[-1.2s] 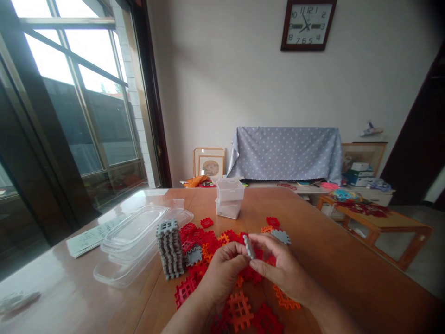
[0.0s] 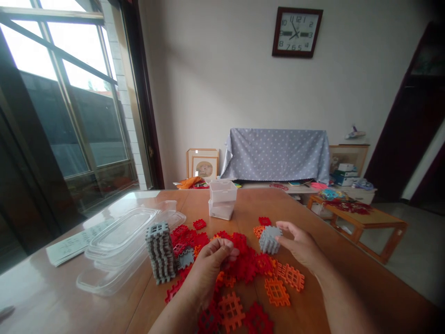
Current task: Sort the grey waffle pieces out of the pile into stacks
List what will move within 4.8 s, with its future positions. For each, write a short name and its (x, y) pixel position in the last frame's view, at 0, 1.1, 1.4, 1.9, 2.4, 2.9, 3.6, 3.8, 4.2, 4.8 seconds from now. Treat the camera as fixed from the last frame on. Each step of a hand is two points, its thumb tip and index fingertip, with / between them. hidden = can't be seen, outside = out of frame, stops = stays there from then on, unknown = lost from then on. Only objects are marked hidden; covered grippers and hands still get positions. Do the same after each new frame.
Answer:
grey waffle piece: (186, 258) (186, 258) (186, 258) (186, 253) (229, 242) (238, 252) (271, 235) stops
left hand: (232, 244)/(232, 249) (156, 224)/(164, 239) (144, 227)/(152, 239) (148, 228)/(156, 241) (221, 238)/(217, 235) (238, 250)/(233, 259) (235, 245)/(232, 254) stops
right hand: (277, 236)/(275, 224) (222, 259)/(215, 252) (194, 266)/(181, 252) (194, 255)/(190, 260) (236, 236)/(227, 236) (242, 265)/(236, 242) (276, 239)/(272, 227) stops

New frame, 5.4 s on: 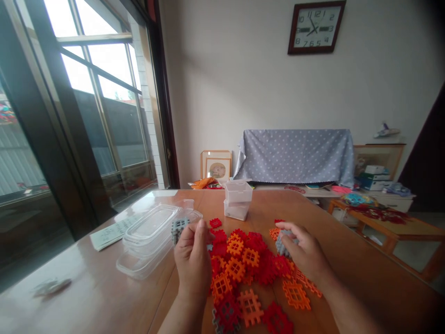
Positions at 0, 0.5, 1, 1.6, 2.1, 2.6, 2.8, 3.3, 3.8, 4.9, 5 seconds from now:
grey waffle piece: (210, 248) (204, 247) (211, 244) (223, 238) (255, 243) (261, 255) (255, 249) (289, 231) (289, 235) stops
left hand: (205, 223)/(209, 239) (161, 222)/(170, 234) (162, 221)/(170, 233) (206, 223)/(209, 234) (252, 245)/(247, 251) (257, 248)/(251, 251) (252, 244)/(245, 248) (246, 238)/(244, 244) (245, 237)/(242, 245) (228, 229)/(225, 234) (228, 229)/(225, 234)
right hand: (283, 234)/(277, 226) (212, 249)/(209, 253) (203, 251)/(204, 252) (232, 231)/(232, 236) (271, 237)/(266, 233) (268, 248)/(263, 234) (263, 256)/(258, 235) (289, 237)/(284, 223) (296, 240)/(289, 226) outside/(214, 314) outside/(217, 305)

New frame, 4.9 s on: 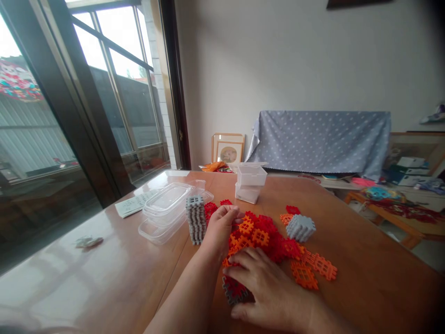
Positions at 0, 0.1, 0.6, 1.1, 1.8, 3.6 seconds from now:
grey waffle piece: (234, 294) (234, 294) (234, 294) (246, 266) (272, 234) (303, 221)
red waffle piece: (236, 285) (238, 280) (259, 241) hidden hidden hidden
left hand: (240, 207)/(236, 213) (240, 208)/(236, 212) (240, 207)/(237, 213) (243, 208)/(240, 213) (270, 228)/(262, 233) (275, 231)/(267, 237)
right hand: (234, 321)/(224, 279) (237, 298)/(226, 272) (258, 241)/(250, 227) (243, 272)/(244, 273) (274, 224)/(267, 226) (294, 253)/(289, 246)

